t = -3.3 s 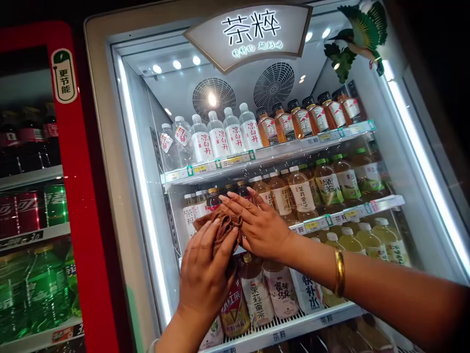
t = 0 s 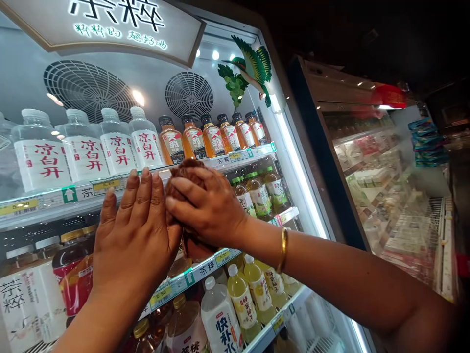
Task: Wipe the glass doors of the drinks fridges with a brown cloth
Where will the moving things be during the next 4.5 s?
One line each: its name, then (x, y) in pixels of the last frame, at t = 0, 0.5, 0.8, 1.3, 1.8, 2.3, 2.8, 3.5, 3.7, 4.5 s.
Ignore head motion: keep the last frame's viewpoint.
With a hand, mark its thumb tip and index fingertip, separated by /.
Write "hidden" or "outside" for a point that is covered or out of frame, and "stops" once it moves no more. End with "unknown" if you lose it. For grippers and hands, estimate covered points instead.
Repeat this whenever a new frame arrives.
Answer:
brown cloth: (192, 201) (205, 198) (217, 169) (243, 146) (248, 147) (268, 140) (274, 146) (304, 206) (310, 189) (319, 237)
left hand: (176, 217)/(164, 176) (187, 208)/(177, 167) (211, 192)/(198, 153) (240, 186)/(229, 151) (246, 192)/(243, 159) (249, 198)/(242, 167) (275, 209)/(267, 178) (295, 229)/(289, 203) (298, 237)/(293, 210) (304, 260)/(298, 232)
right hand: (184, 215)/(171, 201) (197, 203)/(187, 200) (210, 176)/(199, 172) (236, 147)/(227, 142) (243, 147)/(235, 141) (259, 143)/(255, 133) (270, 148)/(261, 146) (300, 216)/(295, 214) (304, 195)/(301, 190) (312, 252)/(309, 245)

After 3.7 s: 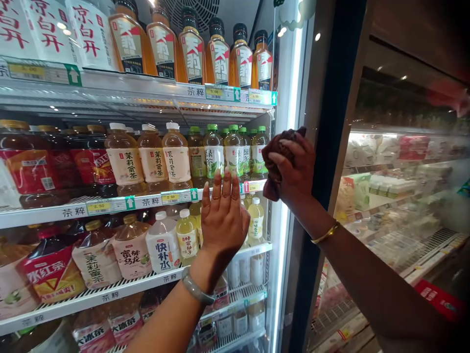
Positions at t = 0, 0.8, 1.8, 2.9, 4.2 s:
brown cloth: (279, 162) (268, 216) (255, 246) (204, 265) (32, 316)
left hand: (241, 208)/(239, 177) (239, 230)/(239, 203) (224, 260)/(224, 234) (139, 286)/(125, 261) outside
right hand: (269, 167)/(267, 160) (254, 227)/(251, 220) (245, 253)/(241, 250) (183, 275)/(181, 270) outside

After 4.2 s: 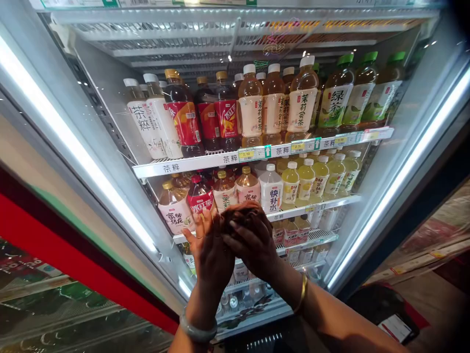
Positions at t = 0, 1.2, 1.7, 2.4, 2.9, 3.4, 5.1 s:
brown cloth: (245, 220) (261, 238) (291, 233) (311, 224) (311, 234) (317, 229) (387, 224)
left hand: (225, 238)/(218, 218) (239, 266)/(237, 248) (266, 261)/(266, 243) (287, 252)/(288, 239) (298, 247)/(300, 230) (300, 253)/(302, 239) (341, 238)/(355, 221)
right hand: (238, 240)/(227, 238) (250, 253)/(244, 250) (280, 247)/(276, 240) (299, 242)/(299, 238) (305, 246)/(304, 249) (306, 246)/(303, 245) (377, 225)/(375, 228)

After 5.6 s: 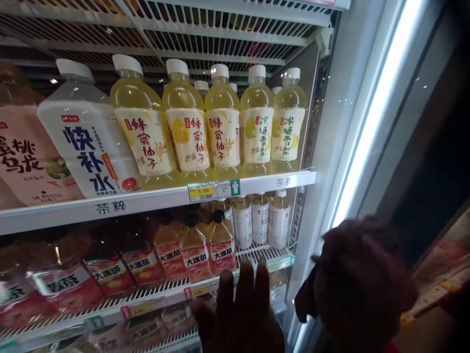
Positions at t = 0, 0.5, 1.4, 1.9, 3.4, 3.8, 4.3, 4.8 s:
brown cloth: (337, 303) outside (304, 344) outside outside outside outside outside
left hand: (254, 295)/(267, 272) (246, 343)/(247, 340) (248, 352)/(261, 346) outside/(246, 351) outside outside outside outside

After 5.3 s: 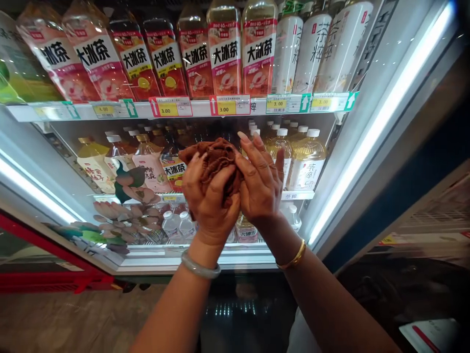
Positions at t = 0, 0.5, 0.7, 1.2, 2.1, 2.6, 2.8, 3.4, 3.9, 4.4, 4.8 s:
brown cloth: (214, 169) (215, 164) (187, 149) (159, 150) (220, 166) (241, 154) (222, 149) (295, 162) (306, 166) (308, 173) (303, 175)
left hand: (229, 182)/(225, 162) (233, 181)/(229, 166) (214, 170)/(206, 153) (182, 167)/(168, 143) (232, 184)/(241, 169) (251, 172)/(261, 154) (237, 168)/(239, 145) (301, 179)/(319, 164) (319, 181)/(340, 167) (314, 188)/(337, 169) (309, 191)/(328, 167)
right hand: (246, 177)/(231, 153) (243, 180)/(231, 158) (240, 180)/(227, 160) (254, 174)/(238, 161) (267, 171)/(250, 163) (286, 163)/(283, 132) (292, 164)/(288, 135) (319, 161)/(328, 126) (329, 160)/(356, 124) (331, 161)/(353, 126) (331, 163)/(351, 129)

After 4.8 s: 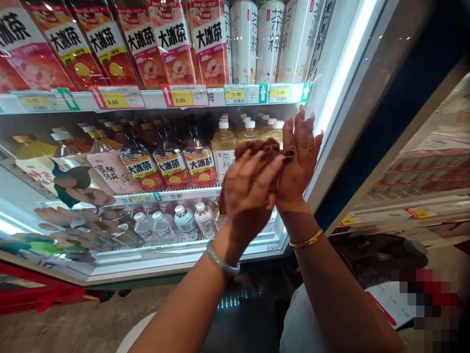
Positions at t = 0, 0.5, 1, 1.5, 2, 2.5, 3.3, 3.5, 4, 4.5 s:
brown cloth: (253, 167) (254, 165) (230, 161) (237, 154) (229, 149) (255, 166) (196, 145) (217, 155) (208, 155) (210, 154)
left hand: (262, 182)/(272, 157) (262, 181)/(276, 159) (258, 177)/(251, 153) (255, 174)/(262, 155) (249, 170)/(255, 151) (266, 177)/(276, 165) (215, 162)/(214, 141) (238, 172)/(241, 153) (227, 168)/(224, 144) (226, 169)/(227, 148)
right hand: (282, 154)/(291, 119) (279, 154)/(286, 120) (279, 155)/(286, 118) (278, 156)/(285, 122) (277, 157)/(284, 124) (280, 155)/(284, 124) (278, 158)/(285, 120) (278, 157)/(285, 119) (271, 157)/(277, 122) (272, 158)/(276, 124)

